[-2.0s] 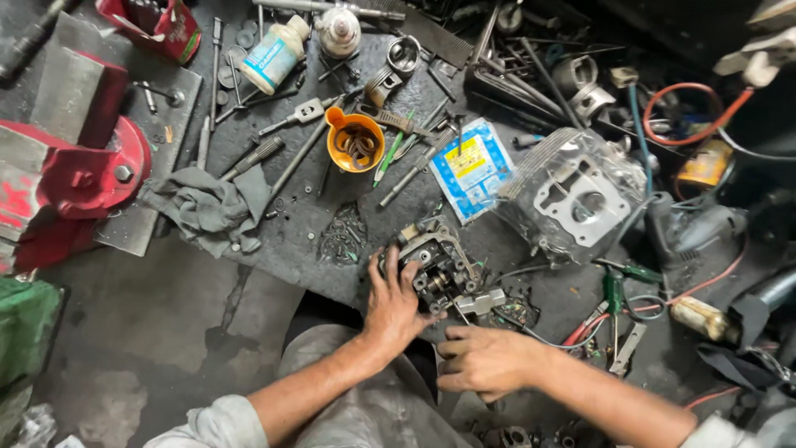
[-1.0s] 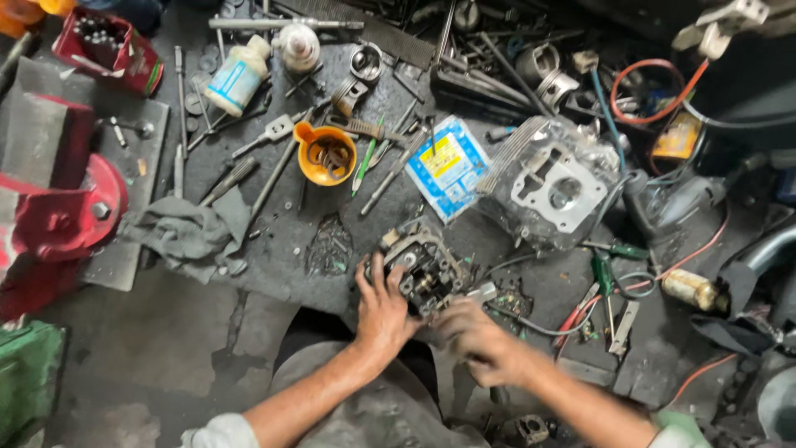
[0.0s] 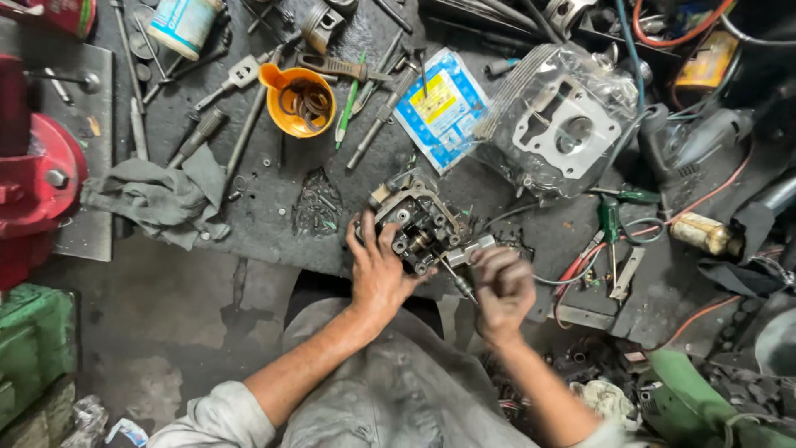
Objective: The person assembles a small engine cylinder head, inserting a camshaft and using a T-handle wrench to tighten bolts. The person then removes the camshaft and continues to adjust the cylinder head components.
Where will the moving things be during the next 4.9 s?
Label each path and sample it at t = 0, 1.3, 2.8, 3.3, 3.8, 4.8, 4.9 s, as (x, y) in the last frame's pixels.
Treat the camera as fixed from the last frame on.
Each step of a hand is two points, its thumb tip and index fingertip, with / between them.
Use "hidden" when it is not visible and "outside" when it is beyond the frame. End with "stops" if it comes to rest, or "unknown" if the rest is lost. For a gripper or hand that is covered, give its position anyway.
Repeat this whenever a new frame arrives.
small dark grey engine cylinder head: (415, 227) (425, 222) (418, 218) (417, 210) stops
steel T-handle wrench: (461, 285) (465, 289) (449, 267) (459, 277) (446, 257) (456, 273) (456, 274)
left hand: (435, 271)/(389, 219) (429, 266)/(402, 203) (431, 261)/(394, 206) (432, 259)/(393, 202) (430, 261)/(393, 206) (432, 250)/(405, 208) (432, 250)/(407, 209)
right hand: (479, 296)/(497, 289) (496, 283)/(513, 278) (457, 336)/(430, 319) (478, 274)/(490, 271) (444, 309)/(441, 301) (443, 314)/(452, 304) (439, 310)/(443, 302)

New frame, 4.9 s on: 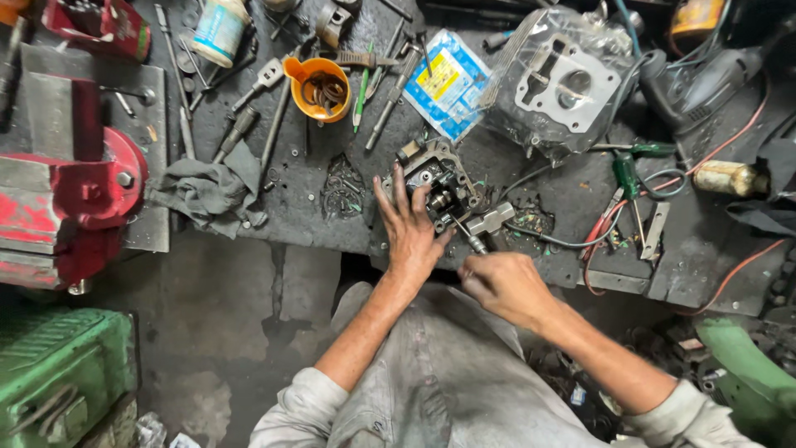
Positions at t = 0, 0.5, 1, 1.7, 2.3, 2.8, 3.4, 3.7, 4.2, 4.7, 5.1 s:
small dark grey engine cylinder head: (434, 188) (434, 189) (432, 188) (432, 187) (432, 184) (432, 188) (425, 193) (423, 192) (411, 213) (383, 227) (352, 245)
steel T-handle wrench: (476, 244) (481, 254) (487, 254) (489, 258) (489, 261) (522, 280) (544, 243) (544, 229) stops
left hand: (452, 228)/(424, 185) (452, 231)/(424, 187) (453, 228)/(423, 188) (451, 229)/(424, 190) (454, 231)/(422, 190) (453, 230)/(420, 189) (442, 239)/(401, 183) (437, 236)/(391, 172) (378, 248)/(375, 240) (243, 212)/(212, 196) (217, 216)/(197, 194)
right hand: (463, 280)/(467, 274) (522, 266)/(531, 245) (505, 257)/(493, 258) (512, 268)/(507, 263) (502, 282)/(521, 255) (554, 287)/(551, 291) (549, 271)/(552, 259) (528, 264)/(526, 255) (449, 228)/(454, 197) (413, 201)/(399, 183) (364, 221)/(349, 221)

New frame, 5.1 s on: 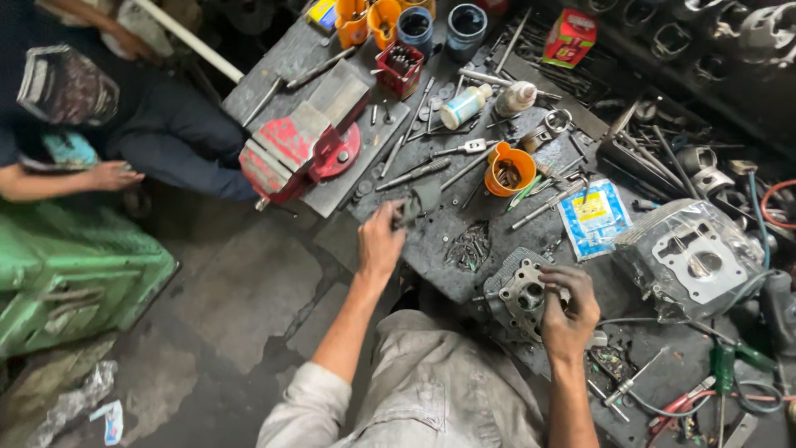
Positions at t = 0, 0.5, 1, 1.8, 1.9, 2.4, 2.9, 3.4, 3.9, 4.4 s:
small dark grey engine cylinder head: (527, 295) (554, 293) (581, 295) (555, 303) (554, 301) (555, 296) (551, 294) (551, 291) (550, 288) (555, 285)
grey cloth rag: (417, 205) (432, 224) stops
small steel engine valve: hidden hidden (528, 291) (552, 307) (552, 306) (550, 303) (548, 299) (548, 298) (547, 293) (554, 291)
left hand: (401, 226)/(401, 204) (439, 142)/(438, 132) (524, 288)/(529, 278) (526, 320)/(514, 296) (528, 319)/(515, 294) (524, 312)/(508, 287) (521, 312)/(500, 283) (523, 312)/(510, 286) (523, 319)/(503, 291) (528, 317)/(498, 282)
right hand: (551, 281)/(546, 275) (544, 297)/(535, 285) (522, 306)/(542, 275) (564, 303)/(579, 302) (565, 300)/(579, 300) (559, 296)/(570, 295) (546, 318)/(552, 301) (540, 318)/(546, 299) (541, 312)/(546, 298) (545, 308)/(552, 296)

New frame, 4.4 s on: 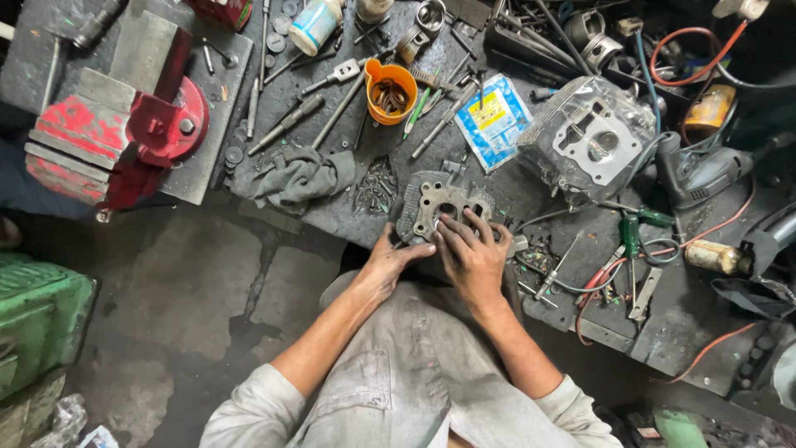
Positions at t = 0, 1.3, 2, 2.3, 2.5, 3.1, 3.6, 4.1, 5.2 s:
left hand: (430, 252)/(402, 222) (433, 243)/(423, 229) (432, 246)/(411, 223) (432, 247)/(410, 223) (431, 246)/(411, 224) (437, 246)/(415, 223) (438, 247)/(416, 220) (438, 247)/(417, 221) (398, 231)/(441, 167)
right hand: (438, 240)/(441, 226) (452, 235)/(450, 223) (449, 237)/(449, 225) (451, 240)/(449, 226) (450, 240)/(448, 227) (452, 236)/(456, 222) (456, 236)/(454, 221) (454, 238)/(453, 223) (491, 236)/(503, 211)

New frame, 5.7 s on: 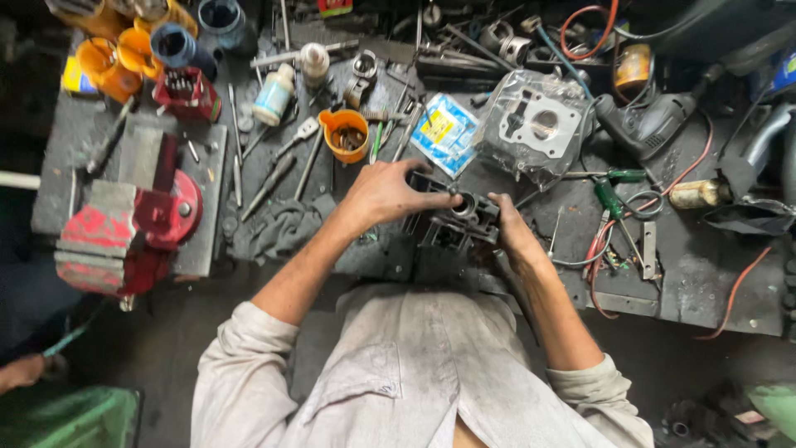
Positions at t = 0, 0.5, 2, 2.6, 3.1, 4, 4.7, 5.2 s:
small dark grey engine cylinder head: (453, 214) (459, 213) (439, 215) (434, 215) (437, 217) (445, 229) (437, 220) (437, 219)
small steel engine valve: hidden hidden (435, 224) (430, 226) (437, 229) (442, 239) (436, 229) (435, 229)
left hand: (451, 204)/(423, 173) (459, 203)/(420, 179) (410, 239)/(402, 229) (411, 241)/(402, 230) (416, 245)/(395, 239) (421, 250)/(407, 231) (418, 246)/(405, 226) (419, 245)/(402, 226)
right hand: (500, 192)/(480, 199) (507, 195)/(486, 199) (445, 231)/(441, 219) (435, 236)/(430, 224) (440, 238)/(447, 212) (532, 193)/(540, 177) (438, 225)/(447, 220) (433, 237)/(435, 224)

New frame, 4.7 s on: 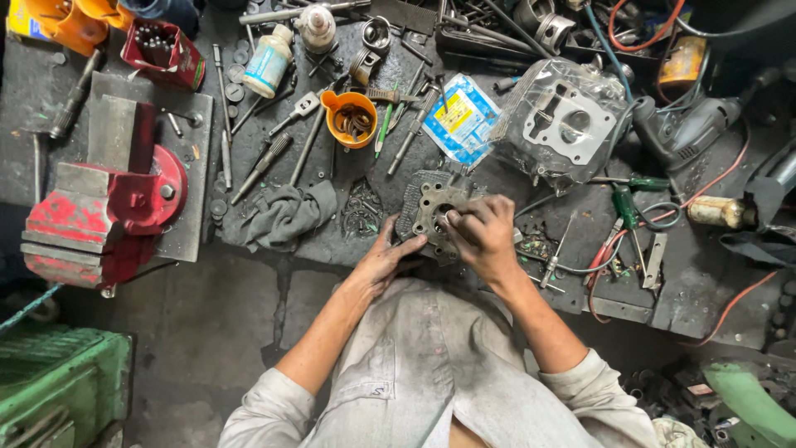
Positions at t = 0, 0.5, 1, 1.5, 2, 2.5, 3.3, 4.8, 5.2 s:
small dark grey engine cylinder head: (444, 215) (444, 213) (443, 211) (440, 211) (442, 214) (442, 206) (451, 206) (457, 209) (460, 208)
left hand: (421, 240)/(407, 213) (422, 239)/(404, 213) (420, 238)/(406, 212) (419, 242)/(407, 212) (425, 239)/(416, 211) (422, 234)/(407, 207) (425, 235)/(406, 209) (430, 230)/(412, 206) (444, 236)/(415, 175)
right hand: (445, 223)/(456, 220) (439, 235)/(443, 222) (439, 233)/(440, 221) (432, 241)/(436, 230) (437, 243)/(435, 233) (441, 232)/(438, 221) (451, 235)/(450, 222) (546, 185)/(543, 170) (600, 215)/(606, 210)

